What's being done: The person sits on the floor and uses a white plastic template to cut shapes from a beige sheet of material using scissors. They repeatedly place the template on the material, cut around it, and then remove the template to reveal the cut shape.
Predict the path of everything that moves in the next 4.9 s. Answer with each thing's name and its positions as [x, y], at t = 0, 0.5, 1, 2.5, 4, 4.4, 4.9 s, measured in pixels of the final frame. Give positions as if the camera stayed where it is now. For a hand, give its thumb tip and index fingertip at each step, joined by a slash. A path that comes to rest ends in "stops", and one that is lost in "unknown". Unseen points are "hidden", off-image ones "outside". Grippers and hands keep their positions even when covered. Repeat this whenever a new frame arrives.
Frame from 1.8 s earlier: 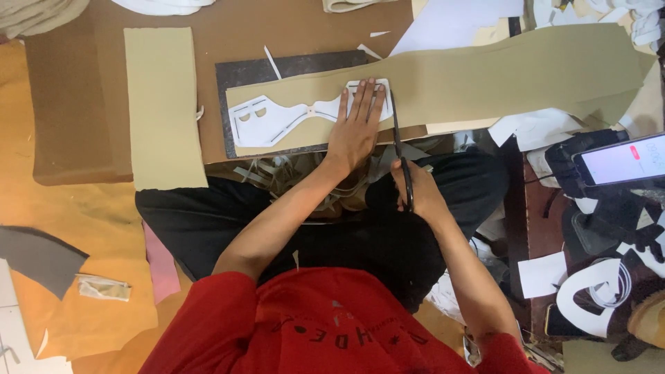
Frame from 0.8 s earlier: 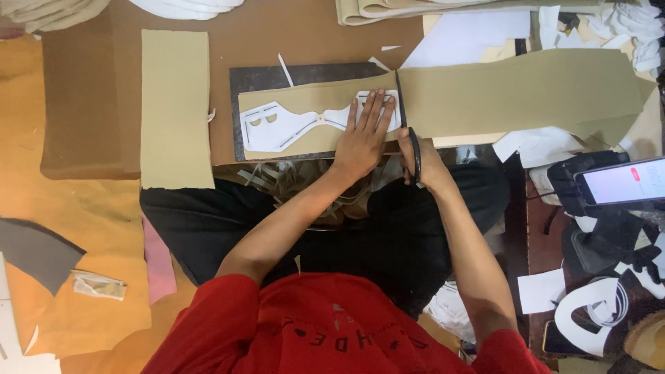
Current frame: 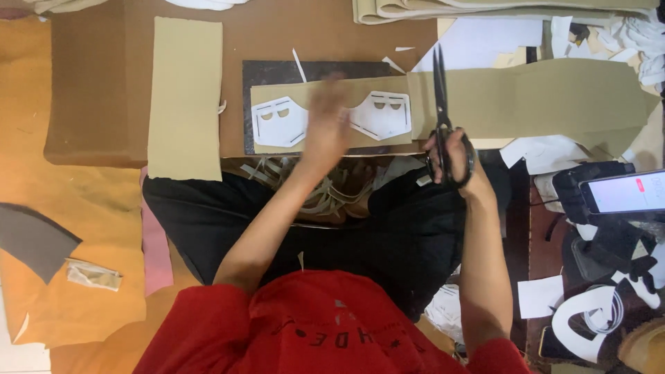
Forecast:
black scissors: [444, 123] [437, 92] [441, 90] [441, 90] [441, 90] [443, 87] [438, 89]
white plastic template: [332, 116] [332, 116] [333, 117] [320, 34] stops
beige rectangular piece: [348, 130] [334, 128] [334, 129] [288, 135] [183, 95] stops
left hand: [345, 108]/[350, 83] [289, 123]/[253, 115] [290, 122]/[262, 113] [241, 161]/[232, 156] [183, 160]/[129, 168] [374, 110]/[377, 105] [408, 98]/[402, 95]
right hand: [464, 124]/[427, 148] [431, 112]/[453, 104] [392, 113]/[409, 108] [333, 118]/[361, 94] [217, 33]/[220, 19] [434, 107]/[451, 99] [446, 119]/[461, 113]

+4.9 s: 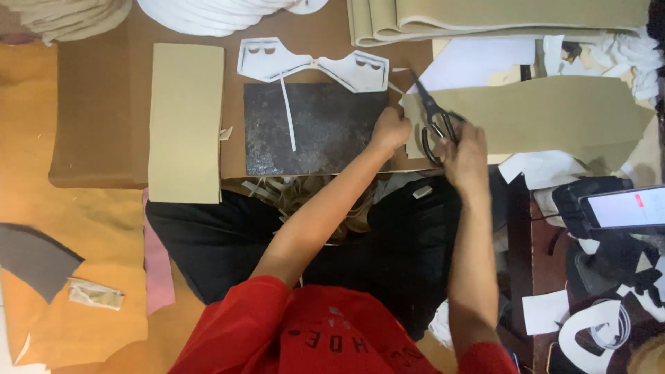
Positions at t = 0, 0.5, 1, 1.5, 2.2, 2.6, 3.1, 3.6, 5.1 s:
black scissors: [431, 111] [349, 66] [353, 65] [353, 65] [353, 65] [353, 65] [353, 65] [353, 65] [421, 58]
white plastic template: [314, 63] [314, 63] [314, 63] [314, 63] [314, 63] [314, 63] [314, 63] [314, 63] [274, 38]
long beige material strip: [525, 119] [542, 116] [550, 117] [396, 125] [359, 142] [367, 136] [357, 136] [384, 128] [381, 132]
left hand: [404, 119]/[399, 115] [419, 128]/[403, 120] [470, 106]/[461, 92] [279, 124]/[268, 118] [252, 139]/[242, 137] [251, 137]/[239, 134] [250, 135]/[235, 136] [271, 123]/[264, 128] [218, 51]/[221, 31]
right hand: [441, 139]/[455, 134] [375, 81]/[375, 65] [547, 146]/[506, 137] [524, 122]/[540, 119] [457, 142]/[485, 123] [489, 115]/[490, 116] [459, 111]/[485, 112] [479, 112]/[503, 121] [413, 62]/[418, 58]

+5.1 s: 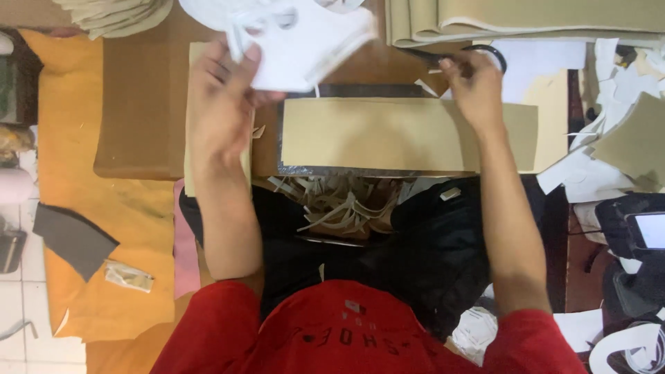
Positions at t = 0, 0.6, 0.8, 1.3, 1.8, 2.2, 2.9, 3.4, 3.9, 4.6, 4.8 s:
black scissors: [453, 60] [453, 66] [453, 66] [453, 66] [453, 66] [450, 62] [469, 108] [445, 241] [433, 230] [429, 198] [429, 195]
white plastic template: [306, 39] [375, 129] [366, 129] [367, 130] [364, 127] [362, 126] [355, 127] [357, 129] [351, 127] stops
left hand: [253, 52]/[256, 33] [301, 139]/[292, 138] [297, 137]/[284, 138] [296, 138]/[286, 132] [293, 136]/[287, 122] [316, 124]/[309, 103] [419, 173]/[422, 126] [422, 181]/[428, 132] [415, 180]/[423, 128] [420, 175]/[416, 122] [420, 172]/[417, 122]
right hand: [445, 65]/[450, 60] [439, 121]/[450, 113] [425, 120]/[435, 113] [428, 121]/[437, 114] [432, 129]/[445, 108] [478, 82]/[475, 57] [464, 134]/[477, 121] [446, 242]/[422, 252] [437, 231]/[417, 254] [432, 201]/[411, 223] [432, 197]/[413, 220]

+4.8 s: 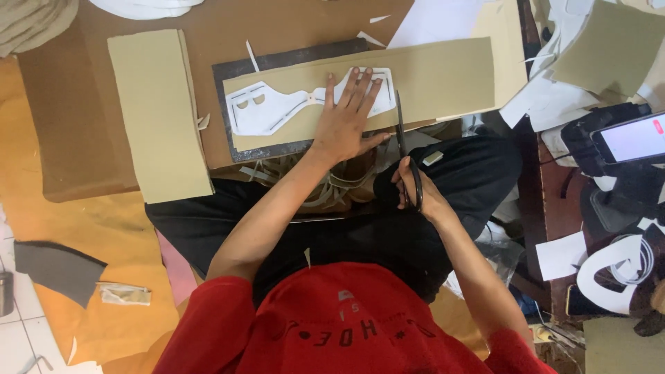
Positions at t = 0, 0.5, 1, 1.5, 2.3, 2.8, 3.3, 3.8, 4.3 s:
black scissors: [404, 156] [404, 158] [405, 171] [401, 142] [404, 132] [405, 111] [425, 86] [448, 68] [443, 67]
long beige material strip: [359, 95] [359, 94] [358, 98] [357, 99] [358, 96] [358, 96] [311, 111] [316, 119] [316, 112]
left hand: [391, 133]/[377, 79] [389, 129]/[376, 79] [370, 125]/[380, 77] [370, 124]/[383, 81] [373, 117]/[386, 81] [370, 121]/[385, 82] [376, 127]/[384, 81] [261, 118]/[235, 108] [257, 118]/[236, 119]
right hand: [406, 157]/[394, 184] [399, 163]/[398, 189] [411, 174]/[394, 199] [413, 140]/[382, 170] [407, 128]/[393, 172] [409, 105]/[392, 146] [421, 92]/[408, 131] [442, 95]/[463, 91] [381, 100]/[403, 100]

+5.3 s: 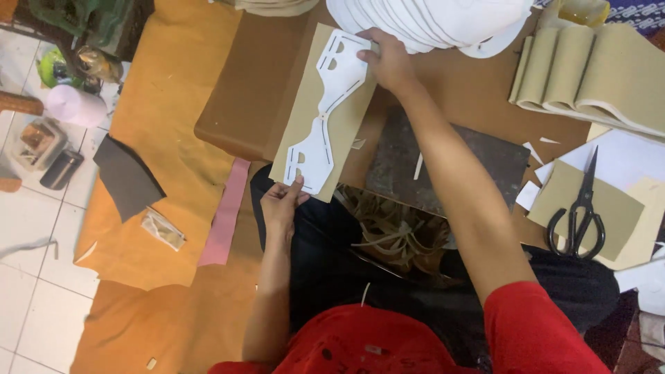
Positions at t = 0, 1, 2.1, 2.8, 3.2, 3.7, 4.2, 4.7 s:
black scissors: [582, 203] [592, 207] [463, 91] stops
long beige material strip: [324, 116] [337, 125] stops
beige square offcut: [587, 210] [587, 210] [609, 223] [581, 211] [568, 220] outside outside outside
thin white strip: [418, 166] [440, 134] [476, 105] [453, 102] stops
left hand: [298, 179]/[296, 191] [453, 164]/[444, 149] [469, 112]/[489, 86] [541, 243]/[550, 183] [573, 208]/[549, 182] [644, 237]/[630, 215] [551, 193]/[567, 186] [533, 87]/[526, 83]
right hand: [364, 56]/[360, 37] [582, 230]/[611, 231] [587, 201]/[595, 168] [598, 212]/[610, 198] [610, 235]/[623, 228] outside outside [554, 160]/[571, 147]

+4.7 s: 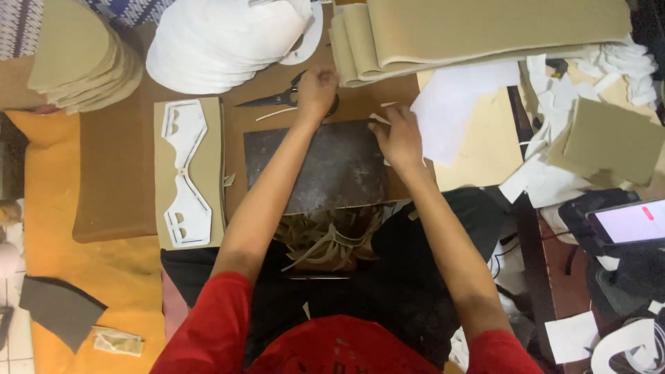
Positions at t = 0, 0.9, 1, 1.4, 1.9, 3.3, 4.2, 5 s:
folded beige strip with white backing: [499, 26] [494, 11] [497, 9] [510, 8] [319, 129] [320, 153] [318, 153] [334, 127]
left hand: [334, 77]/[331, 75] [381, 46]/[390, 11] [382, 48]/[388, 12] [386, 83]/[380, 38] [225, 111]/[234, 102] [264, 184]/[281, 173] [287, 187]/[289, 161] [288, 155]/[249, 137]
right hand: [374, 127]/[381, 111] [429, 52]/[415, 47] [446, 41]/[424, 42] [504, 25]/[522, 9] [330, 159]/[313, 158] [308, 192]/[286, 170] [313, 193]/[324, 180] [383, 82]/[403, 91]

